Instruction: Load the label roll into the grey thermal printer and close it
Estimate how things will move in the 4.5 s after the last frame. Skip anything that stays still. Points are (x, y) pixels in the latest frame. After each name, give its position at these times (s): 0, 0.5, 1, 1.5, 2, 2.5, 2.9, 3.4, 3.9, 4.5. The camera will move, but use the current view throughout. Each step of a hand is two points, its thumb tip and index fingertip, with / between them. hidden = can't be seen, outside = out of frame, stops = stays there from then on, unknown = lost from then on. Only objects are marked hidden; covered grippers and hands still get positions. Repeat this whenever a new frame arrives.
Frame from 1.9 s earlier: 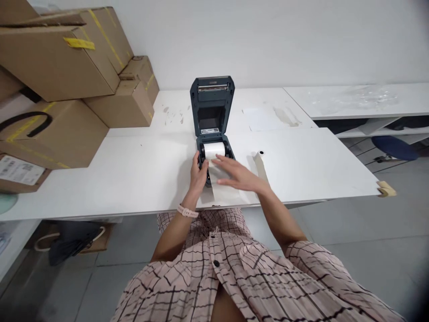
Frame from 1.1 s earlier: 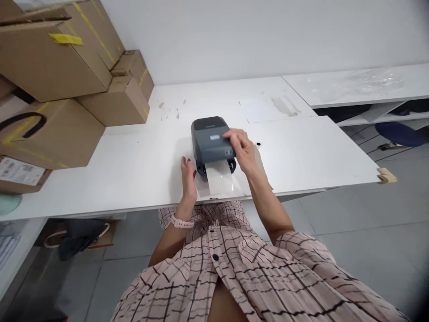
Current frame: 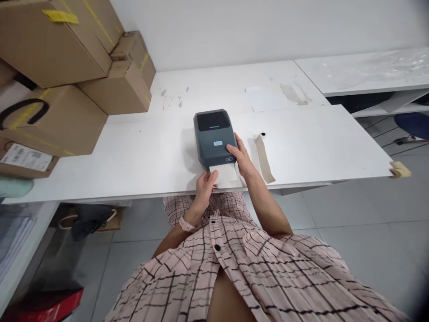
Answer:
grey thermal printer with hinged lid: (215, 140) (215, 140) (215, 140) (217, 134) (210, 113) stops
large white label roll: (213, 135) (213, 135) (213, 135) (213, 135) (213, 135) (211, 134) (222, 122) (241, 120) stops
small white paper roll with black core: (261, 137) (261, 137) (261, 137) (261, 137) (261, 137) (261, 137) (261, 137) (261, 137) (236, 136) (210, 135)
left hand: (217, 170)/(216, 175) (205, 174)/(207, 182) (202, 158)/(195, 146) (188, 135)/(192, 123) (200, 143)/(197, 139) (201, 143)/(200, 138) stops
right hand: (227, 145)/(232, 132) (218, 153)/(215, 141) (243, 152)/(241, 140) (252, 126)/(239, 113) (215, 82)/(226, 53) (211, 144)/(196, 123) (226, 136)/(208, 103) (241, 126)/(240, 102) unknown

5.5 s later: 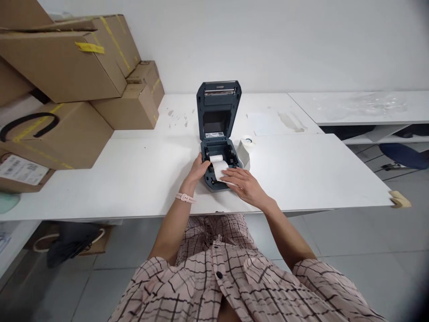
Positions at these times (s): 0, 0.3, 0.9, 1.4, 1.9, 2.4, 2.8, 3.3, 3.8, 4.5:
grey thermal printer with hinged lid: (218, 136) (218, 136) (218, 136) (219, 138) (221, 160) (221, 160) (222, 161) (223, 159) (225, 155) (219, 137)
right hand: (228, 184)/(218, 180) (231, 188)/(222, 182) (236, 203)/(226, 177) (246, 77)/(230, 80) (236, 168)/(228, 156) (238, 171)/(229, 158) (239, 172)/(231, 158) (225, 176)/(220, 167) (250, 169)/(253, 147) (218, 141)/(214, 143)

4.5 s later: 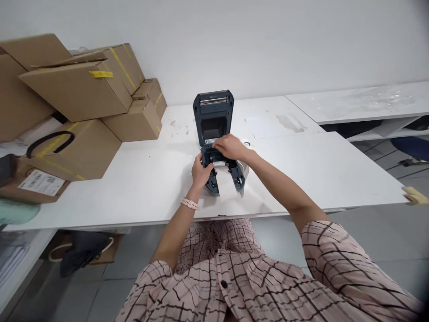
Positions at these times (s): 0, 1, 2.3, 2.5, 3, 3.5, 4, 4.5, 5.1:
grey thermal printer with hinged lid: (217, 143) (217, 143) (217, 143) (217, 143) (217, 143) (217, 143) (217, 143) (217, 143) (220, 158)
large white label roll: (247, 146) (247, 146) (232, 142) (219, 158) stops
small white paper roll with black core: (219, 164) (276, 164) (264, 161) stops
left hand: (211, 164)/(203, 153) (206, 164)/(197, 151) (205, 165)/(199, 151) (204, 165)/(198, 151) (205, 164)/(199, 151) (206, 162)/(201, 152) (207, 160)/(202, 154) (222, 182)/(204, 169) (201, 180)/(193, 172)
right hand: (216, 146)/(213, 148) (274, 171)/(268, 165) (233, 153)/(226, 139) (219, 168)/(211, 155) (214, 168)/(208, 156) (213, 194)/(211, 178) (214, 199)/(212, 177) (234, 109)/(231, 97) (240, 153)/(233, 150)

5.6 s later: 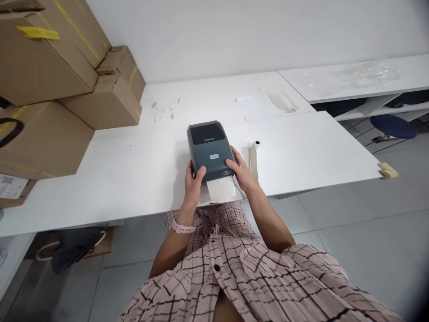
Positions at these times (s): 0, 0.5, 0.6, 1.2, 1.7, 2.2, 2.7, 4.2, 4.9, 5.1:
grey thermal printer with hinged lid: (210, 151) (210, 152) (211, 153) (211, 152) (211, 152) (212, 151) (205, 130) (204, 127) stops
large white label roll: (207, 147) (207, 147) (207, 147) (207, 147) (207, 147) (207, 147) (207, 147) (241, 124) (239, 129) (239, 129)
small white paper roll with black core: (256, 145) (256, 145) (256, 145) (256, 145) (256, 145) (256, 145) hidden hidden (255, 145) (242, 136)
left hand: (204, 166)/(196, 156) (206, 178)/(193, 172) (209, 186)/(204, 185) (204, 188)/(205, 192) (195, 170)/(190, 158) (190, 172)/(189, 158) (195, 151)/(187, 140) (196, 156)/(192, 143) stops
right hand: (225, 159)/(228, 145) (226, 160)/(231, 145) (227, 159)/(232, 145) (218, 169)/(215, 148) (238, 161)/(241, 144) (242, 162)/(235, 150) (215, 92)/(226, 66) (238, 126)/(239, 105) (256, 152)/(251, 145) (241, 146)/(231, 136)

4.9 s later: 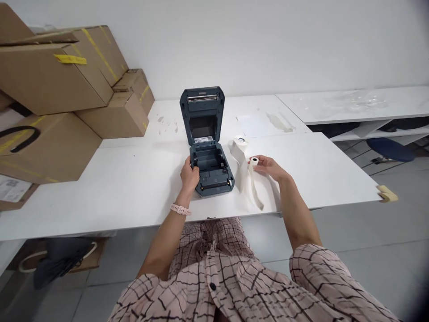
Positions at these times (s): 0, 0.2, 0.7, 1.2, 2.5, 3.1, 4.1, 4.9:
grey thermal printer with hinged lid: (206, 141) (206, 141) (206, 141) (206, 141) (207, 147) (211, 167) (211, 168) (212, 162)
small white paper roll with black core: (253, 162) (240, 154) (206, 167) stops
left hand: (196, 170)/(192, 156) (197, 170)/(194, 156) (197, 169)/(193, 156) (201, 166)/(193, 155) (206, 188)/(191, 176) (206, 175)/(193, 164) (219, 196)/(216, 208) (186, 167)/(184, 152)
right hand: (254, 169)/(250, 162) (239, 163)/(230, 153) (208, 170)/(201, 165) (212, 197)/(204, 188) (231, 97)/(218, 96) (223, 174)/(231, 159) (225, 175)/(233, 158) (239, 166)/(238, 147)

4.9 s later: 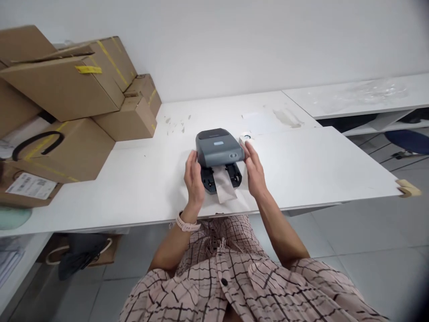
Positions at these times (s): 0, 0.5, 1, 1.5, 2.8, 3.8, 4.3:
grey thermal printer with hinged lid: (219, 157) (213, 139) stops
large white label roll: (246, 139) (246, 139) (246, 139) (246, 139) hidden (215, 158) (215, 158)
small white paper roll with black core: (216, 163) (216, 163) (213, 163) (274, 156) hidden (256, 160) (256, 160)
left hand: (195, 162)/(192, 149) (210, 161)/(198, 146) (207, 165)/(198, 144) (205, 165)/(201, 147) (206, 165)/(194, 148) (207, 162)/(197, 146) (218, 182)/(202, 169)
right hand: (246, 160)/(245, 141) (216, 125)/(212, 114) (216, 163)/(208, 164) (268, 164)/(263, 154) unknown

